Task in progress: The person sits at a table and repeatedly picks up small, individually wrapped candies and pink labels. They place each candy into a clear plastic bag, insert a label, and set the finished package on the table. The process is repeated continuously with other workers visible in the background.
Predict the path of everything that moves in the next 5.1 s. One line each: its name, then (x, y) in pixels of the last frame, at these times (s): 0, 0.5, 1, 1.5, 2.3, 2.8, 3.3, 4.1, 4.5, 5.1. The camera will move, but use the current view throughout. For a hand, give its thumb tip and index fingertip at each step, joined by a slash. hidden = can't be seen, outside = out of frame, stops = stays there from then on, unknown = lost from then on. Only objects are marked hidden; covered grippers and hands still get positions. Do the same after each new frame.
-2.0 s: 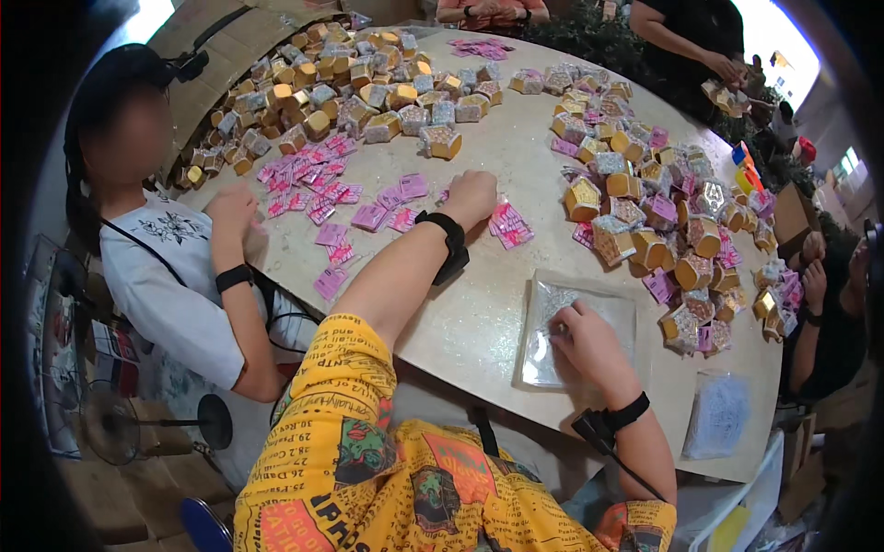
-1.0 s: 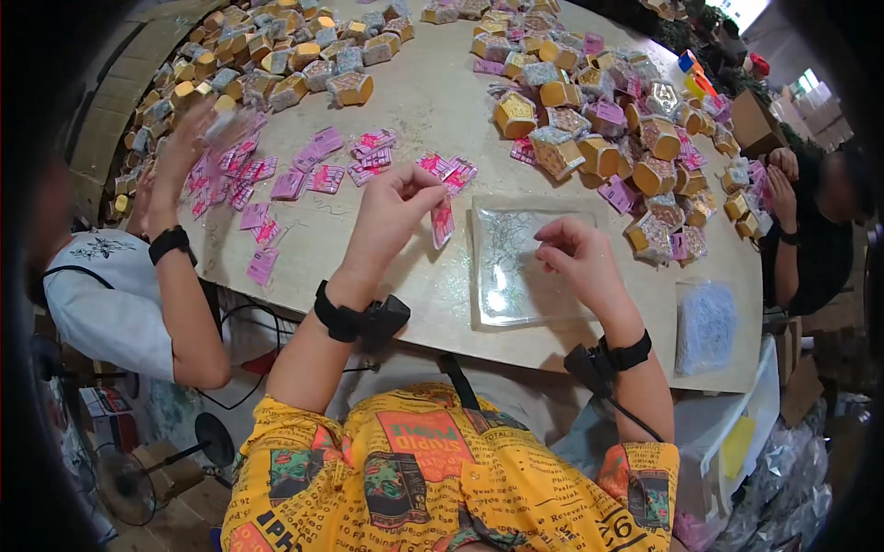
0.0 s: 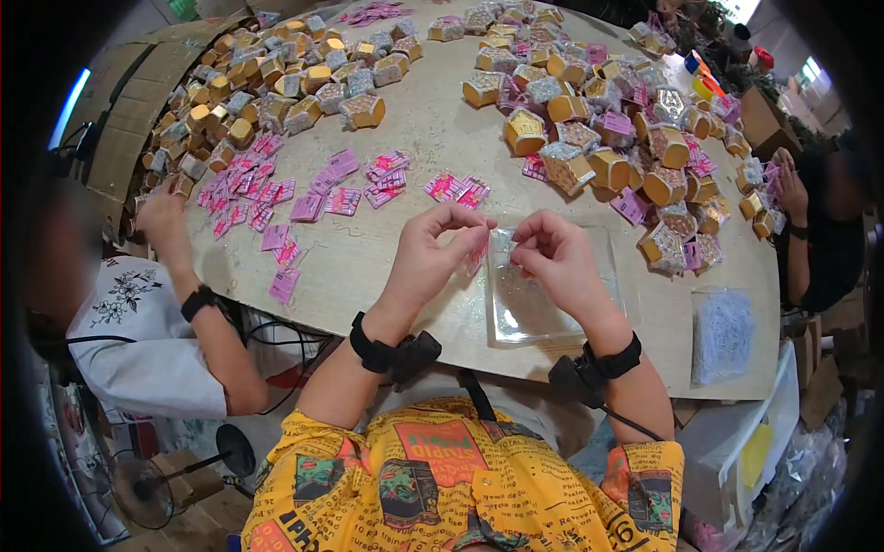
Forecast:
pink paper tag: (477, 257) (477, 275) (476, 263) (500, 261) (504, 234) (506, 214) (477, 178) hidden hidden hidden
gold house-shaped ornament: (362, 112) (362, 112) (362, 112) (362, 112) (362, 112) (362, 112) (362, 112) (376, 69) (428, 168) (432, 186)
left hand: (484, 236)/(486, 232) (486, 235)/(490, 230) (482, 231)/(486, 225) (497, 244)/(496, 238) (515, 271)/(520, 251) (489, 231)/(484, 229) (445, 154)/(436, 149) (377, 78)/(377, 63) (388, 149)/(432, 146) (390, 165)/(435, 168)
right hand: (515, 255)/(517, 242) (511, 252)/(515, 240) (528, 259)/(527, 243) (516, 247)/(515, 238) (532, 259)/(532, 261) (518, 228)/(511, 221) (505, 181)/(495, 173) (533, 219)/(533, 205) (497, 191)/(501, 186) (487, 205)/(481, 194)

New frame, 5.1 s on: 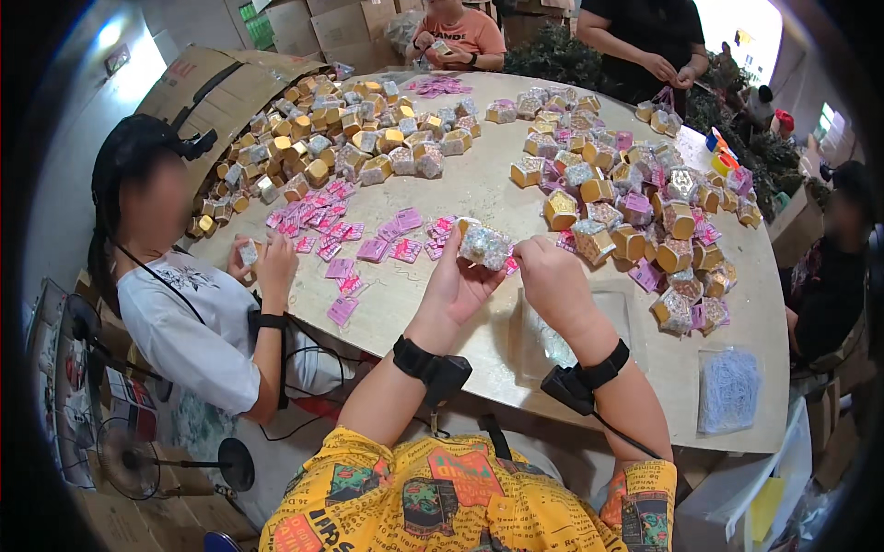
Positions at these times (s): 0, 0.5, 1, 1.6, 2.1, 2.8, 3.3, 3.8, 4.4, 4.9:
gold house-shaped ornament: (483, 247) (483, 249) (490, 250) (501, 252) (507, 257) (654, 191) hidden hidden hidden hidden
left hand: (452, 224)/(487, 232) (454, 228)/(490, 240) (459, 229)/(488, 239) (470, 231)/(495, 238) (480, 233)/(507, 240) (357, 243)/(340, 232) (323, 304)/(332, 296) (298, 282)/(308, 281) (408, 314)/(405, 270) (418, 325)/(404, 273)
right hand: (526, 263)/(523, 255) (529, 267)/(525, 259) (532, 267)/(530, 261) (530, 271)/(531, 271) (532, 273)/(537, 271) (674, 168)/(680, 173) (593, 199)/(596, 193) (571, 196)/(563, 178) (568, 196)/(565, 186) (486, 279)/(480, 243)

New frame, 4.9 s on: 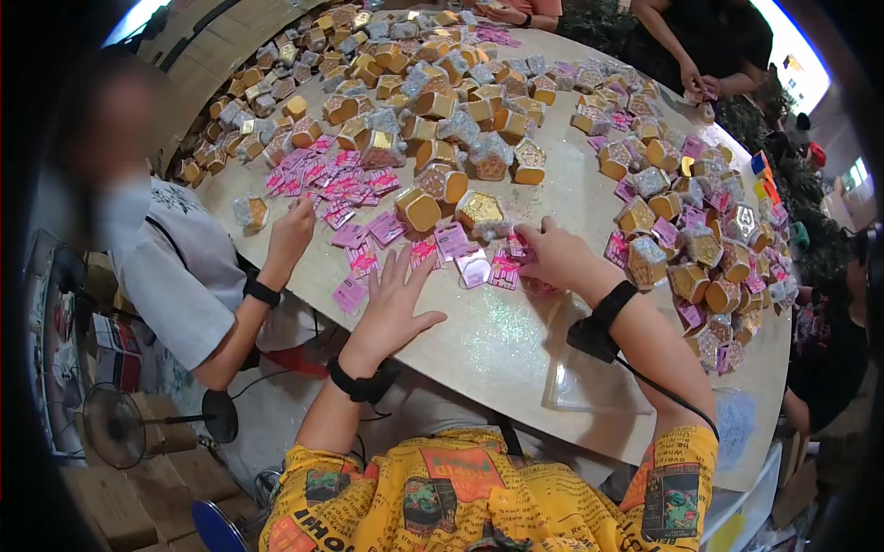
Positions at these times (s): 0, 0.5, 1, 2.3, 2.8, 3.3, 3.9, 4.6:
pink paper tag: hidden hidden (462, 300) (549, 288) (533, 306) (558, 319) (588, 333) (599, 333)
left hand: (439, 317)/(430, 255) (461, 299)/(453, 275) (460, 294)/(452, 289) (547, 252)/(548, 259) (547, 285)/(563, 277) (594, 325)/(607, 316) (593, 321)/(590, 314) (586, 359)/(599, 342)
right hand: (522, 275)/(520, 230) (608, 339)/(608, 314) (593, 352)/(594, 343) (587, 347)/(591, 344) (601, 338)/(603, 335) (604, 333)/(601, 332) (611, 324)/(609, 321) (597, 349)/(594, 344)

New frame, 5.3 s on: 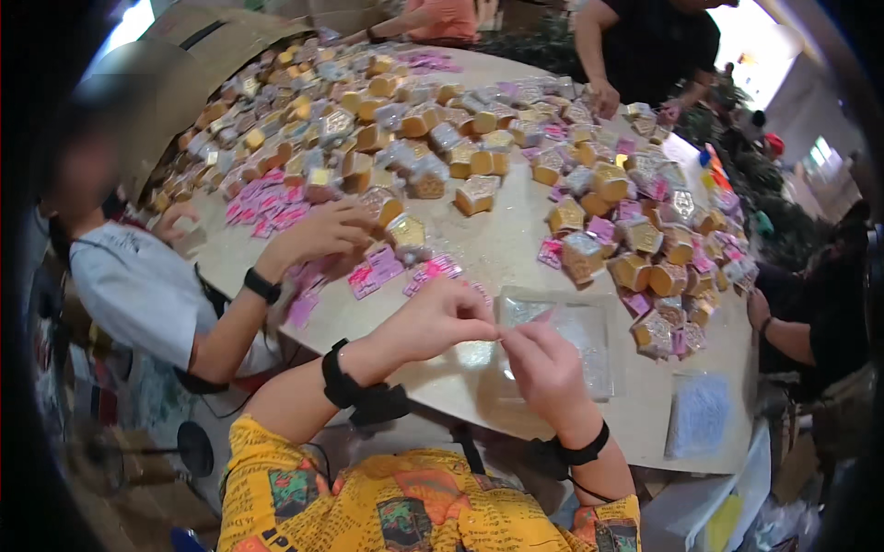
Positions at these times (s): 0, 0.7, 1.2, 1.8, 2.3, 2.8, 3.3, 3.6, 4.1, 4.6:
pink paper tag: (540, 320) (560, 310) hidden hidden hidden hidden hidden hidden (486, 303) hidden
gold house-shaped ornament: (406, 235) (417, 228) (427, 223) (430, 248) (431, 247) (437, 252) (440, 257) (442, 260) (464, 271) (687, 175)
left hand: (491, 337)/(487, 336) (413, 245)/(432, 227) (419, 250)/(426, 203) (422, 275)/(427, 228) (421, 276)/(431, 230) (427, 278)/(438, 233) (434, 285)/(443, 238) (435, 287)/(446, 242) (446, 296)/(459, 251) (447, 307)/(450, 263)
right hand: (514, 353)/(505, 332) (535, 335)/(536, 324) (501, 277)/(503, 273) (464, 264)/(469, 259) (467, 265)/(473, 264) (475, 267)/(476, 265) (478, 269)/(478, 266) (479, 270)/(477, 268) (478, 281)/(488, 285) (596, 275)/(607, 256)

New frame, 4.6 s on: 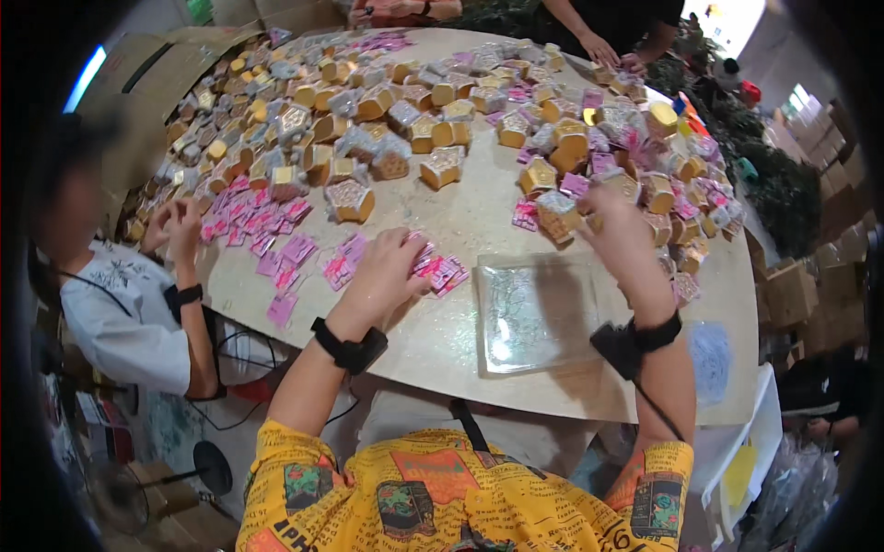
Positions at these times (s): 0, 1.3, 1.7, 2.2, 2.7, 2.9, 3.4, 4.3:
pink paper tag: hidden (453, 260) (483, 259) (495, 263) (500, 264) (500, 264) (496, 270) (510, 308)
left hand: (428, 283)/(425, 238) (436, 243)/(451, 249) (468, 245)/(483, 249) (481, 247)/(495, 253) (487, 249)/(501, 254) (489, 250)/(504, 255) (494, 259)/(502, 247) (509, 293)/(511, 280)
right hand: (577, 232)/(587, 211) (538, 298)/(539, 294) (548, 304)/(543, 286) (546, 309)/(548, 306) (542, 307)/(545, 307) (541, 304)/(544, 304) (545, 290)/(549, 289) (532, 277)/(531, 277)

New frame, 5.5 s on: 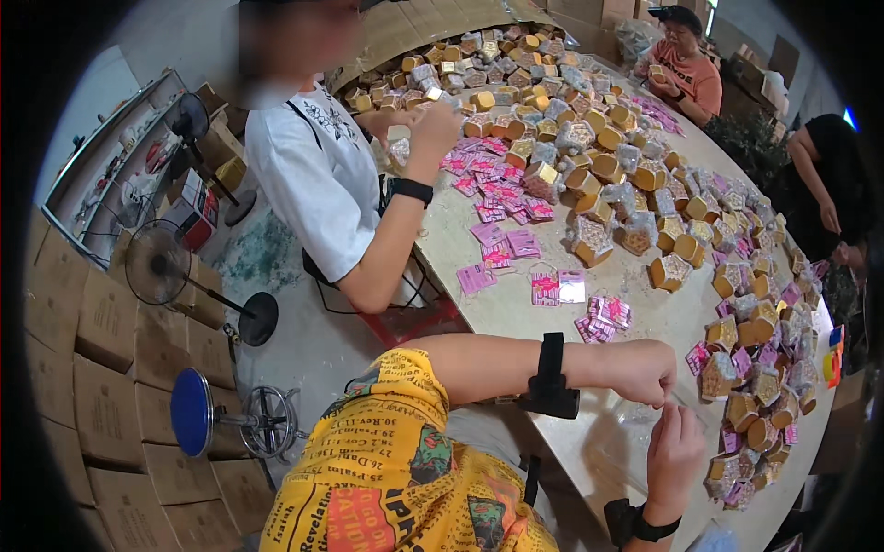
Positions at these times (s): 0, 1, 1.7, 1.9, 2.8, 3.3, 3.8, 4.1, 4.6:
pink paper tag: hidden (622, 360) (630, 357) (632, 361) (643, 379) (654, 378) hidden hidden hidden
gold house-shaped ornament: (590, 241) (617, 202) (625, 285) (637, 304) (647, 321) (666, 335) hidden hidden hidden
left hand: (652, 404)/(655, 397) (624, 243)/(637, 216) (609, 262)/(629, 274) (618, 274)/(637, 289) (631, 285)/(644, 293) (645, 310)/(652, 315) (603, 367)/(611, 349) (596, 359)/(596, 351) (588, 360)/(586, 355)
right hand: (670, 419)/(673, 406) (703, 419)/(706, 406) (655, 339)/(658, 333) (656, 344)/(660, 346) (662, 361)/(659, 363) (681, 355)/(676, 357) (659, 424)/(668, 410) (635, 430)/(645, 424) (642, 428)/(648, 423)

